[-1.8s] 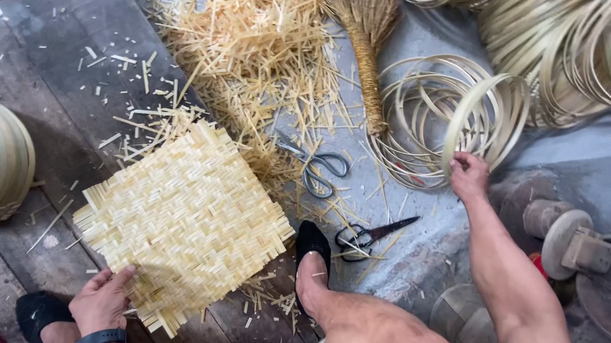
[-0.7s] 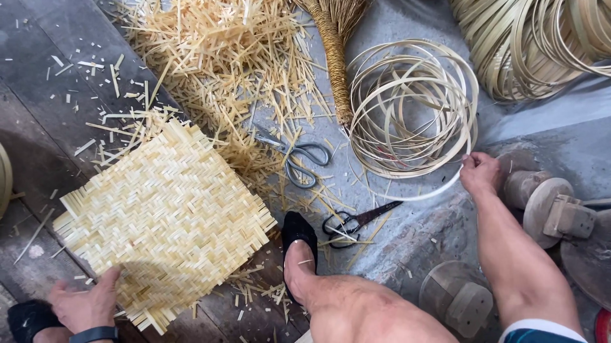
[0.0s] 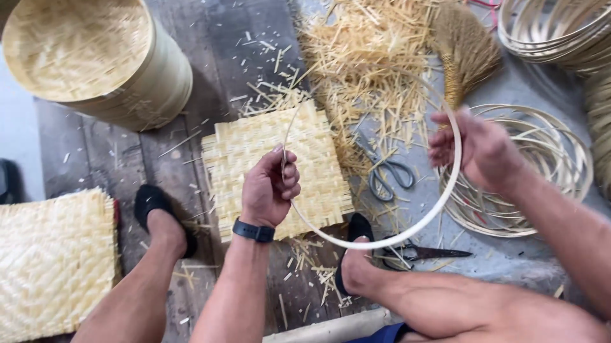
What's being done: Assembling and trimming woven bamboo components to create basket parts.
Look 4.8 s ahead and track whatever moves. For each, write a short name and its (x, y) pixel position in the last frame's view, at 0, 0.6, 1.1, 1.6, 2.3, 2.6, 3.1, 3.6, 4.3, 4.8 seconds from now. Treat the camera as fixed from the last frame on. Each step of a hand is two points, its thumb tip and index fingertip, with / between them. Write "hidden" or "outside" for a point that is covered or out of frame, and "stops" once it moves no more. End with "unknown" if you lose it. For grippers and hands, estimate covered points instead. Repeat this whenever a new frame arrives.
bamboo hoop: (371, 157) (338, 223) (359, 227) (283, 119) (271, 158) (267, 172) (266, 170) (270, 173) (265, 177) (270, 171)
left hand: (271, 142)/(285, 154) (264, 165)/(286, 185) (241, 158)/(269, 198) (187, 156)/(207, 156) (185, 168)/(200, 162) (205, 181)/(201, 180) (214, 192)/(207, 191) (215, 190)/(211, 192) (212, 164)/(193, 158) (248, 118)/(248, 115)
right hand: (464, 108)/(433, 121) (322, 162)/(315, 131) (275, 188)/(284, 186) (373, 92)/(354, 105) (329, 129)/(327, 119) (317, 159)/(314, 142) (312, 157)/(317, 152) (315, 153)/(321, 150) (265, 207)/(267, 159) (255, 191)/(250, 164)

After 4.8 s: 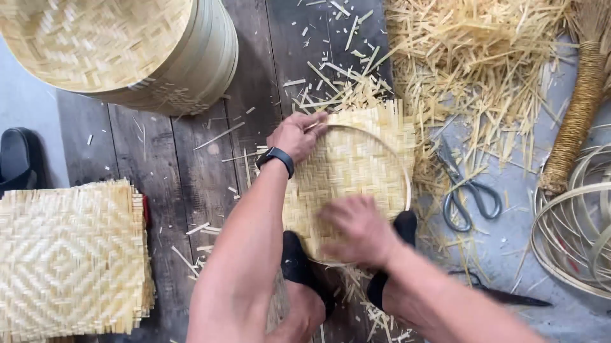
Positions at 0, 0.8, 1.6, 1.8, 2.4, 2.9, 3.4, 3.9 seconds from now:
bamboo hoop: (344, 193) (337, 186) (335, 194) (340, 196) (326, 180) (357, 215) (342, 218) (338, 206)
woven bamboo mat: (344, 187) (338, 184) (335, 194) (341, 196) (328, 181) (362, 220) (344, 218) (339, 208)
round wooden mold: hidden hidden hidden hidden hidden (355, 203) (341, 217) (337, 205)
grey-handled scissors: (463, 188) (463, 188) (463, 188) (463, 188) (463, 188) (463, 188) (439, 189) (444, 221)
left hand: (323, 115)/(322, 106) (327, 102)/(316, 116) (263, 150)/(267, 177) (265, 149)/(267, 171) (244, 175)/(253, 184) (211, 218)/(262, 197) (356, 189)/(296, 181) (378, 212)/(347, 171)
right hand: (325, 232)/(323, 194) (389, 122)/(386, 141) (281, 130)/(296, 132) (290, 128)/(305, 132) (451, 185)/(452, 196) (444, 185)/(427, 169) (441, 211)/(461, 191) (436, 222)/(451, 215)

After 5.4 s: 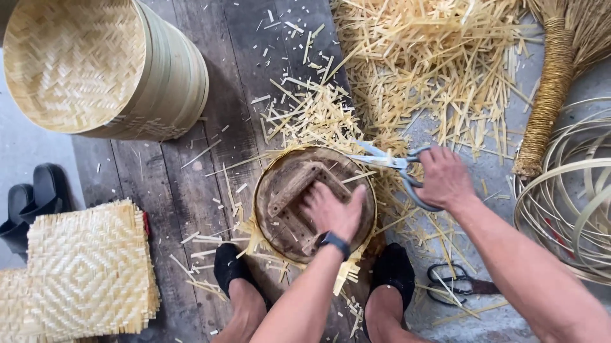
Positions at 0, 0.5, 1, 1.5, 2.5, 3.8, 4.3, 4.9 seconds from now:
bamboo hoop: (315, 207) (321, 205) (321, 204) (320, 205) (326, 198) (318, 209) (321, 210) (324, 215)
woven bamboo mat: (315, 209) (319, 207) (319, 205) (318, 205) (324, 198) (318, 207) (321, 209) (324, 215)
round wooden mold: (314, 205) (320, 205) (321, 204) (320, 205) (326, 198) (317, 209) (321, 210) (324, 215)
grey-handled scissors: (401, 167) (390, 165) (384, 157) (371, 159) (382, 155) (380, 171) (385, 168) (398, 170)
left hand: (361, 189)/(312, 182) (363, 229)/(333, 187) (353, 241)/(336, 193) (338, 256)/(338, 204) (359, 217)/(332, 169) (355, 228)/(321, 189) (346, 244)/(331, 194) (320, 257)/(342, 213)
right hand: (406, 176)/(425, 162) (396, 173)/(413, 161) (389, 163)/(405, 147) (384, 164)/(397, 153) (399, 160)/(407, 153) (385, 174)/(400, 160) (399, 159)/(407, 161) (416, 172)/(423, 173)

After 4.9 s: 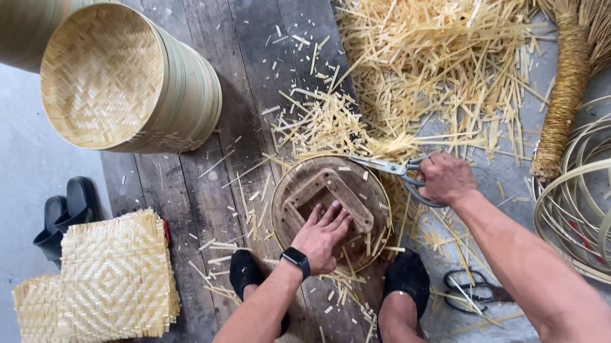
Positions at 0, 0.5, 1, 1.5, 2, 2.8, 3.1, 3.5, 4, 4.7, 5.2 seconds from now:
bamboo hoop: (330, 217) (331, 217) (342, 213) (335, 214) (328, 214) (326, 201) (330, 198) (307, 189) (322, 203) (296, 188) (326, 202)
woven bamboo mat: (330, 217) (331, 217) (342, 212) (336, 213) (328, 214) (326, 202) (329, 199) (303, 192) (314, 202) (298, 189) (327, 203)
round wooden mold: (330, 217) (331, 217) (343, 212) (336, 213) (329, 214) (324, 201) (328, 198) (314, 191) (341, 225) (364, 222) (346, 219)
grey-handled scissors: (405, 172) (421, 158) (453, 174) stops
left hand: (328, 259)/(348, 215) (323, 264)/(349, 224) (365, 153)/(359, 158) (344, 144)/(341, 149) (278, 186)/(275, 186) (315, 258)/(306, 256) (318, 254)/(312, 254) (290, 222)/(272, 218) (310, 241)/(282, 210) (226, 158)/(232, 181) (400, 245)/(388, 216)
right hand: (422, 174)/(430, 175) (434, 166)/(446, 173) (390, 203)/(398, 199) (388, 209)/(396, 209) (414, 203)/(411, 199) (379, 227)/(386, 226) (382, 223)/(389, 223) (370, 209)/(377, 179) (388, 197)/(348, 183) (418, 216)/(383, 213) (412, 242)/(395, 250)

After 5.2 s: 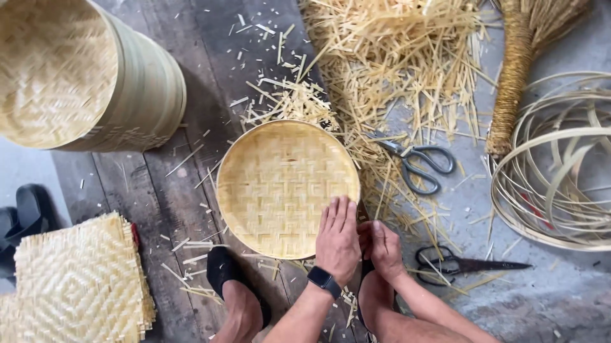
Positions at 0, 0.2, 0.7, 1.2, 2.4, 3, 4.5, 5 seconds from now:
bamboo hoop: (288, 190) (296, 177) (157, 51) outside (12, 79) (12, 79) hidden hidden
woven bamboo mat: (288, 190) (295, 177) (137, 55) outside (16, 109) stops
round wooden mold: (310, 205) (296, 194) stops
woven bamboo mat: (78, 285) (78, 285) (78, 285) (78, 285) (86, 286) (56, 291) (269, 187) (288, 194)
left hand: (363, 225)/(350, 198) (351, 227)/(345, 203) (169, 155)/(184, 139) (54, 130)/(68, 108) (152, 283)/(112, 287) (105, 262)/(104, 264) (295, 233)/(300, 212) (269, 218)/(252, 200)
right hand: (376, 221)/(361, 231) (376, 217)/(362, 225) (376, 210)/(365, 217) (377, 209)/(366, 216) (390, 203)/(384, 210) (377, 204)/(370, 210) (292, 233)/(277, 201) (306, 232)/(292, 196)

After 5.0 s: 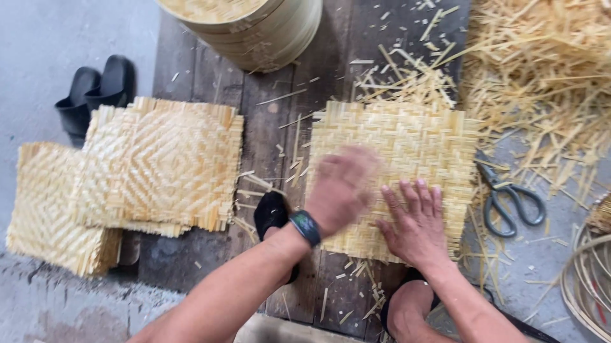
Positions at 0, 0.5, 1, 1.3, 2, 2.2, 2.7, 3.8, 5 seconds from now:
woven bamboo mat: (390, 181) (404, 181) (384, 177) (383, 180) (371, 169) (388, 172) stops
bamboo hoop: hidden hidden hidden hidden outside outside outside (396, 157) (384, 167)
left hand: (367, 195)/(363, 170) (348, 210)/(344, 209) (323, 180)/(307, 177) (325, 182)/(311, 179) (308, 169)/(282, 157) (297, 153)/(266, 140) (481, 187)/(468, 165) (308, 157)/(312, 145) (320, 162)/(315, 152)
right hand: (382, 223)/(388, 184) (377, 222)/(381, 188) (378, 220)/(381, 185) (420, 201)/(447, 174) outside outside outside (482, 179)/(492, 151) (454, 177)/(463, 171)

